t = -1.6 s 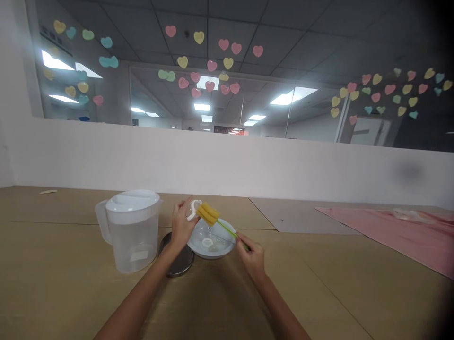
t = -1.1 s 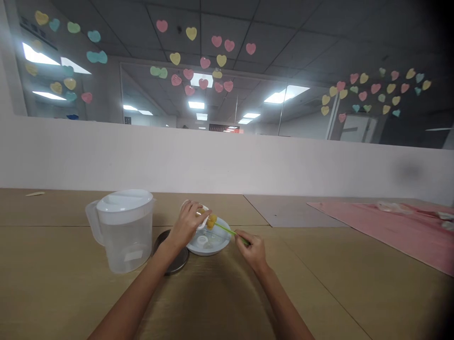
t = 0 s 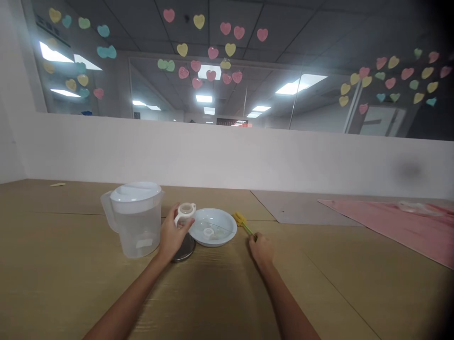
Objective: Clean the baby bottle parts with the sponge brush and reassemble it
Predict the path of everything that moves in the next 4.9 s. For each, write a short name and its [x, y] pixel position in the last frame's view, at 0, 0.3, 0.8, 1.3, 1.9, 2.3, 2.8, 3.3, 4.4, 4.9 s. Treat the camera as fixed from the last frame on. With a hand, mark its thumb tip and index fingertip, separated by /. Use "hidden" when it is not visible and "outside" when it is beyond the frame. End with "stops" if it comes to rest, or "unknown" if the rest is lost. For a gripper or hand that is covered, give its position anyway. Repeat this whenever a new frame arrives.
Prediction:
clear baby bottle with white handles: [185, 215] [186, 233] [212, 261] stops
left hand: [192, 217]/[180, 202] [195, 237]/[179, 218] [216, 268]/[207, 240] [212, 260]/[203, 233] [209, 227]/[210, 224] [208, 220]/[208, 216] [204, 230]/[207, 216] [200, 224]/[204, 211] [203, 231]/[207, 226] [202, 231]/[208, 220]
right hand: [253, 236]/[252, 240] [252, 237]/[251, 242] [250, 239]/[249, 242] [248, 238]/[248, 237] [237, 230]/[235, 233] [231, 233]/[228, 236] [222, 223]/[219, 222] [217, 199]/[211, 209] [231, 213]/[229, 218] [244, 242]/[245, 234]

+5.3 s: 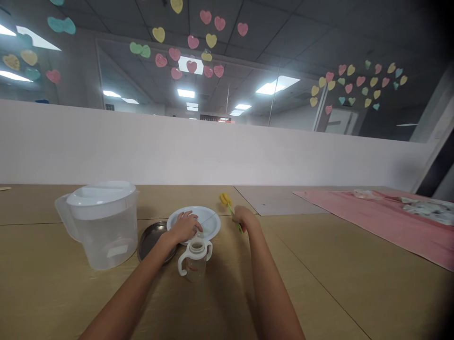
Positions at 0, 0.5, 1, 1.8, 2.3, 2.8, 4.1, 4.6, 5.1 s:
yellow sponge brush with green handle: [224, 213] [219, 194] [207, 198] [196, 210] [209, 201] [217, 200] [205, 204] [222, 201] [222, 199]
clear straw with white weighted ball: hidden hidden [188, 201] [182, 202] [149, 243] hidden [145, 248] stops
clear bottle cap: hidden hidden hidden hidden [185, 226] [185, 226] [190, 196] [173, 213] [159, 228]
left hand: [192, 230]/[200, 231] [199, 228]/[200, 230] [190, 195]/[192, 196] [186, 189]/[187, 190] [161, 228]/[161, 230] [177, 213]/[180, 210] [186, 187]/[190, 188] [160, 230]/[166, 227] [189, 219]/[194, 213]

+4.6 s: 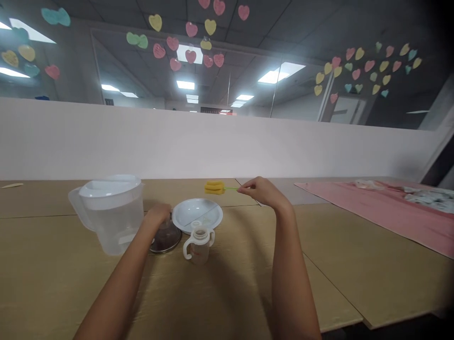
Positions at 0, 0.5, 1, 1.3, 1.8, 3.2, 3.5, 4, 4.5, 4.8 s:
clear bottle cap: [182, 200] [167, 219] stops
clear silicone nipple: hidden [197, 223] [200, 213] [203, 207] [197, 193] [168, 224] [165, 227] [168, 235] stops
white screw ring: [196, 224] [196, 224] [196, 224] [196, 224] [196, 224] [196, 224] [196, 224] [196, 224] [199, 223] [201, 203]
left hand: [166, 220]/[171, 217] [192, 209]/[197, 204] [204, 220]/[207, 217] [206, 209]/[202, 207] [202, 197]/[194, 193] [174, 222]/[165, 222] [169, 231]/[164, 226] [170, 226]/[169, 220] [200, 225]/[199, 224] [200, 206]/[200, 208]

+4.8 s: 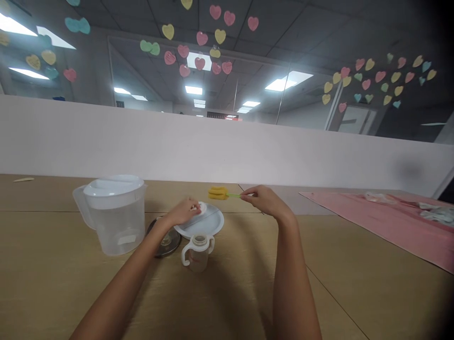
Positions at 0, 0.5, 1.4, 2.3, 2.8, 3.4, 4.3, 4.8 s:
clear baby bottle with white handles: [199, 253] [199, 253] [199, 253] [199, 253] [199, 253] [179, 193] [185, 196] [187, 202]
yellow sponge brush with green handle: [226, 195] [214, 188] [209, 175] [215, 173] [215, 173] [200, 190] [201, 198] [232, 197]
white screw ring: [201, 208] [191, 185] [173, 188] [164, 241] stops
left hand: [201, 211]/[201, 213] [191, 177]/[194, 181] [174, 194]/[174, 182] [168, 231]/[171, 225] [195, 260]/[211, 240] [189, 200]/[187, 182] [185, 200]/[198, 189] [182, 206]/[191, 191]
right hand: [242, 195]/[239, 198] [233, 188]/[230, 194] [226, 179]/[222, 183] [232, 178]/[229, 182] [233, 178]/[230, 182] [226, 188]/[222, 193] [221, 198]/[219, 203] [246, 198]/[245, 202]

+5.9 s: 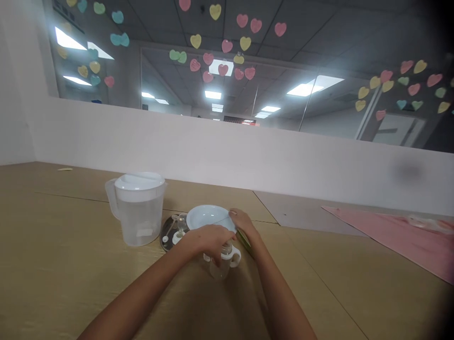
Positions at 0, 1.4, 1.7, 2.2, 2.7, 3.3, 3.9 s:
clear straw with white weighted ball: [167, 234] hidden [209, 207] stops
thin wire straw brush: [223, 220] [219, 218] [231, 198] stops
left hand: [221, 266]/[236, 241] [182, 209]/[185, 205] [205, 204]/[208, 203] [210, 208]/[213, 209] [210, 208]/[212, 210] [211, 208]/[212, 210] [208, 208]/[209, 212]
right hand: [232, 214]/[230, 216] [227, 201]/[222, 184] [246, 182]/[255, 159] [239, 184]/[249, 160] [237, 184]/[245, 162] [238, 184]/[241, 164] [237, 184]/[240, 164]

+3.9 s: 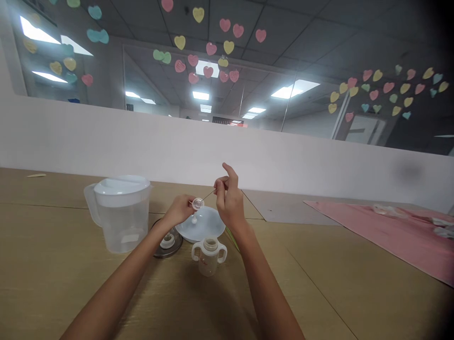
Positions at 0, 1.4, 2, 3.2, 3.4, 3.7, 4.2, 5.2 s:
left hand: [194, 208]/[196, 212] [196, 208]/[198, 212] [196, 208]/[198, 212] [203, 205]/[204, 207] [205, 205]/[209, 207] [203, 205]/[207, 208] [202, 203]/[204, 207] [206, 202]/[208, 205]
right hand: [221, 183]/[222, 164] [219, 184]/[217, 165] [219, 184]/[216, 167] [217, 184]/[214, 168] [216, 184]/[213, 171] [211, 187]/[209, 176] [206, 192]/[203, 188] [205, 191]/[205, 195]

